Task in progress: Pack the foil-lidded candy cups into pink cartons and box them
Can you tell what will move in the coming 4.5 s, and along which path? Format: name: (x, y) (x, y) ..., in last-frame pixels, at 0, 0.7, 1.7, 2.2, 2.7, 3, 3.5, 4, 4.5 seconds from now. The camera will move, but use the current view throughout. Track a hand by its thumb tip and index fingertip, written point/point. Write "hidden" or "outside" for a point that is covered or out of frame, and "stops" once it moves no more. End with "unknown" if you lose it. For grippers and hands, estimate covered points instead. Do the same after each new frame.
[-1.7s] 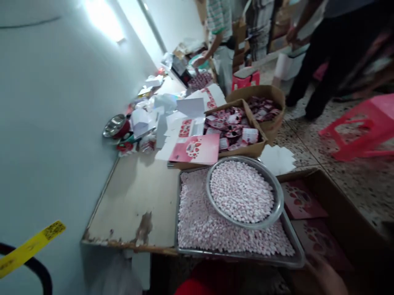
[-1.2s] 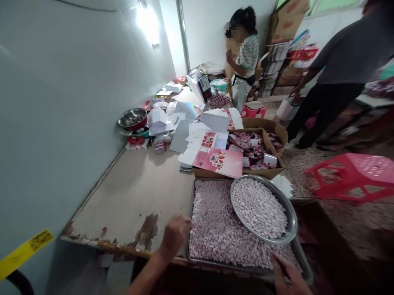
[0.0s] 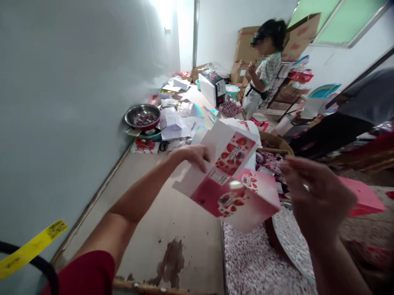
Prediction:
pink strawberry carton: (228, 176) outside outside (144, 275) (137, 277) (139, 275) (138, 277) outside outside
left hand: (205, 173)/(206, 170) outside (113, 276)/(99, 273) (128, 278)/(136, 265) (118, 276)/(123, 268) (118, 275)/(124, 265) (112, 272)/(117, 264) unknown

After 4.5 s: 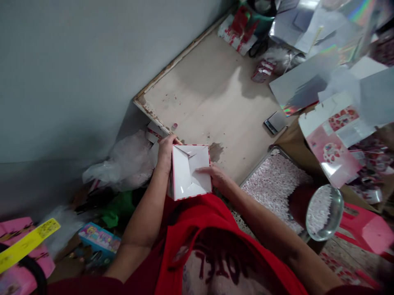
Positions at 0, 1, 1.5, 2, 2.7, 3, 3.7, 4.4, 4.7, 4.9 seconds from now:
pink strawberry carton: (191, 171) (223, 105) (219, 82) (213, 73) (213, 78) (214, 80) (212, 83) (214, 78) (214, 74) (214, 75)
pair of filled candy pouches: (262, 74) (262, 74) (262, 74) (257, 72) (246, 72) (256, 65) (221, 77) stops
filled candy pouch: (267, 66) (267, 66) (267, 66) hidden hidden hidden (264, 67) (210, 71) (204, 69) (207, 72)
left hand: (178, 130)/(176, 143) (264, 48)/(247, 55) (227, 62)/(220, 63) (214, 57)/(208, 49) (209, 61)/(201, 56) (208, 67)/(208, 64) (211, 64)/(204, 58) (204, 75)/(199, 65) stops
right hand: (197, 173)/(194, 163) (251, 95)/(246, 92) (206, 107)/(206, 98) (257, 71)/(266, 63) (245, 74)/(249, 61) (245, 61)/(261, 45) (264, 65)/(275, 61) (221, 67)/(223, 62) (216, 63)/(214, 61) (216, 64)/(215, 63)

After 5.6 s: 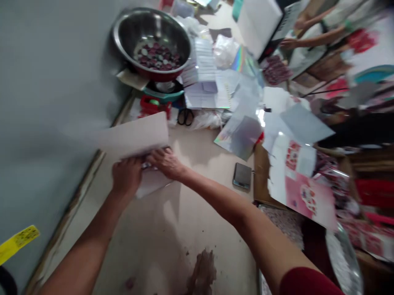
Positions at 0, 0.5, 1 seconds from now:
holographic foil sheet: (238, 134) (238, 134) (251, 122)
left hand: (143, 166)/(144, 166) (149, 163)/(143, 156) unknown
right hand: (155, 164)/(150, 160) (157, 158)/(154, 150) (238, 138)/(235, 136)

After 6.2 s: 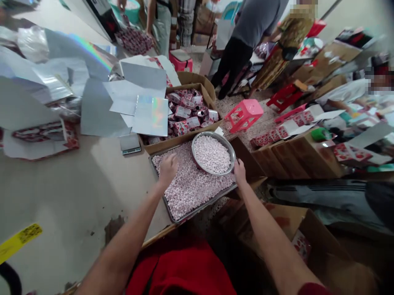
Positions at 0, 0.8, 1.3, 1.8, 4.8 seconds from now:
red-sided steel bowl: (213, 153) (183, 218) (111, 211) hidden (253, 156)
narrow metal scoop: hidden (209, 168) (209, 168) (217, 169) hidden
left hand: (176, 157)/(178, 163) (164, 206)/(159, 209) (83, 209)/(77, 213) unknown
right hand: (235, 159)/(234, 160) (222, 190)/(218, 183) (187, 177)/(183, 173) (221, 171)/(220, 173) unknown

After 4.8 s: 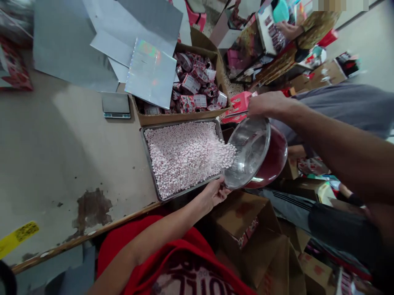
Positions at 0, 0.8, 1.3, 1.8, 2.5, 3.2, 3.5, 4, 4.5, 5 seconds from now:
red-sided steel bowl: (254, 153) (76, 143) outside outside stops
narrow metal scoop: hidden (188, 142) hidden hidden (216, 159) (201, 146) (195, 143) (212, 152) (209, 146) (216, 146)
open strawberry-print pouch: hidden hidden hidden hidden (186, 98) (182, 145) (179, 145) (177, 143) (189, 144) (188, 143)
left hand: (227, 176)/(229, 181) outside outside (90, 25)/(84, 12) (189, 111)/(186, 99) (190, 139)/(179, 139) (188, 153)/(183, 141) (178, 145)/(180, 139) (194, 149)/(195, 141) (194, 149)/(194, 141)

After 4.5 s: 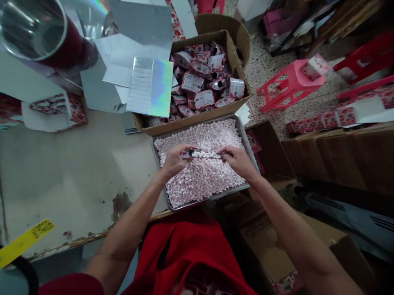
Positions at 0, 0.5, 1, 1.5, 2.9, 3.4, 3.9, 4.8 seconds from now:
narrow metal scoop: (209, 155) (218, 155) (217, 163) (183, 156) (210, 153) (202, 155) (191, 153) (193, 156)
open strawberry-print pouch: (188, 153) (186, 153) (181, 154) (179, 158) (132, 158) stops
open strawberry-print pouch: hidden hidden hidden hidden (180, 123) (181, 150) (178, 156) (175, 157)
left hand: (192, 159)/(195, 149) (191, 160)/(193, 150) (183, 160)/(185, 151) (182, 163)/(184, 154) (184, 121)/(181, 115) (178, 146)/(179, 149) (175, 151)/(176, 153) (172, 153)/(174, 154)
right hand: (224, 156)/(218, 156) (235, 158)/(229, 159) (223, 162)/(220, 162) (193, 158)/(190, 160) (226, 157)/(220, 158) (218, 157)/(210, 157) (197, 156)/(193, 156) (208, 155)/(201, 156)

